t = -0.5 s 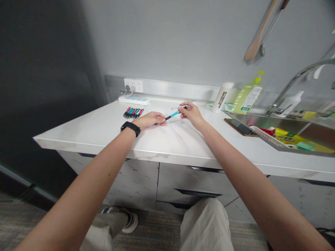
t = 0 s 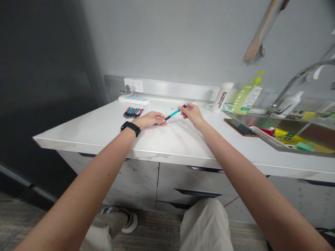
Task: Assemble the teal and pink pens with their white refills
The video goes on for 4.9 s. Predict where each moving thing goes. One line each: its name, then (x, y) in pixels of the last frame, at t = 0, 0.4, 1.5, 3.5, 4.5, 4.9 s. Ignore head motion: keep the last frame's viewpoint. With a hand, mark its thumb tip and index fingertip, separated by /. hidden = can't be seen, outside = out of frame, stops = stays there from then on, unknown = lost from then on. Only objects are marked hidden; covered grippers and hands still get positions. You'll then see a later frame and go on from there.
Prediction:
teal pen: (176, 112) (176, 115) (177, 114) hidden (195, 123) (195, 124)

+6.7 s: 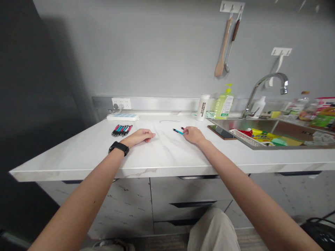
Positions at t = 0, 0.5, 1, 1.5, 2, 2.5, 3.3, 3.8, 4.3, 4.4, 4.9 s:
teal pen: (181, 132) (186, 133) (186, 132) (186, 132) (186, 133) (185, 132) (188, 133) (186, 132) stops
right hand: (186, 135)/(184, 134) (191, 134)/(191, 132) (192, 134)/(192, 133) (191, 134)/(192, 134) (191, 134)/(191, 134) (188, 134)/(191, 134) (191, 132)/(192, 134) (191, 134)/(191, 135) (189, 135)/(190, 135) (189, 136)/(190, 135) (188, 133)/(192, 133)

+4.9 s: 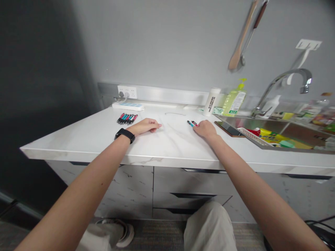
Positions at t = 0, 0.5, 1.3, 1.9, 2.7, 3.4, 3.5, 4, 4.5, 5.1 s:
left hand: (163, 127)/(157, 130) (162, 127)/(157, 130) (162, 127)/(156, 131) (162, 127)/(157, 130) (162, 127)/(156, 131) (127, 98)/(122, 98) (127, 101)/(122, 101) (133, 116)/(130, 115) (136, 119)/(130, 120) unknown
right hand: (195, 126)/(199, 127) (200, 130)/(201, 127) (199, 129)/(198, 129) (197, 128)/(197, 128) (195, 128)/(196, 128) (190, 125)/(189, 126) (189, 125)/(187, 126) (183, 127)/(181, 128) (186, 127)/(183, 128) (181, 133)/(179, 134)

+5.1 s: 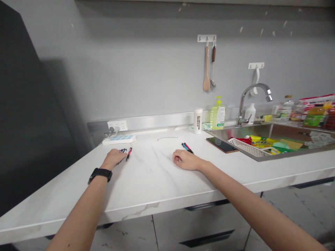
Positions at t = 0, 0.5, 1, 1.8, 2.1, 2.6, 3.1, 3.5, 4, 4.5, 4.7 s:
pink pen: (129, 153) (133, 152) (152, 145) (151, 150) (152, 152) (151, 153) (154, 153) (153, 151) (153, 153) stops
right hand: (177, 162)/(175, 163) (177, 161)/(174, 163) (161, 154)/(161, 156) (155, 142)/(155, 146) (157, 147)/(155, 149) (157, 153)/(154, 150) (159, 151)/(158, 148) (159, 148)/(159, 148) (157, 151)/(158, 150) (160, 150)/(159, 150) (160, 149)/(159, 151)

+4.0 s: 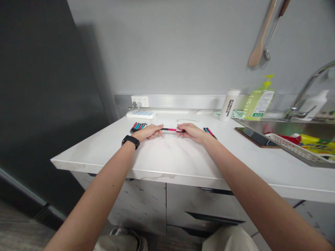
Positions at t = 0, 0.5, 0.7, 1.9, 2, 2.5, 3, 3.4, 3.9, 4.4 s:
pink pen: (173, 130) (174, 131) (174, 131) (177, 127) (177, 129) (185, 130) (187, 128) (187, 128) (184, 131) hidden
right hand: (177, 129)/(178, 129) (179, 129)/(179, 129) (179, 128)/(178, 129) (181, 128)/(182, 123) (182, 127)/(183, 123) (190, 129)/(188, 124) (191, 124)/(186, 120) (190, 124)/(185, 120) (189, 132)/(185, 130) (176, 129)/(175, 129)

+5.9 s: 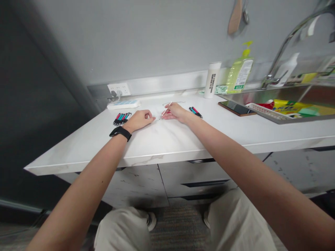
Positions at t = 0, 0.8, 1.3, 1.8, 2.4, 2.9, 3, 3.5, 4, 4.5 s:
white pen refill: (166, 109) (168, 109) (167, 119) (166, 122) (166, 122) (166, 122) (166, 122) (166, 122) (166, 122) (159, 125)
right hand: (165, 108)/(165, 107) (167, 105)/(165, 107) (163, 117)/(163, 115) (174, 114)/(171, 111) (169, 117)/(170, 117) (171, 115)/(171, 115) (171, 116)/(171, 116) (166, 119)/(163, 120) (164, 120)/(159, 122) (163, 122)/(159, 123)

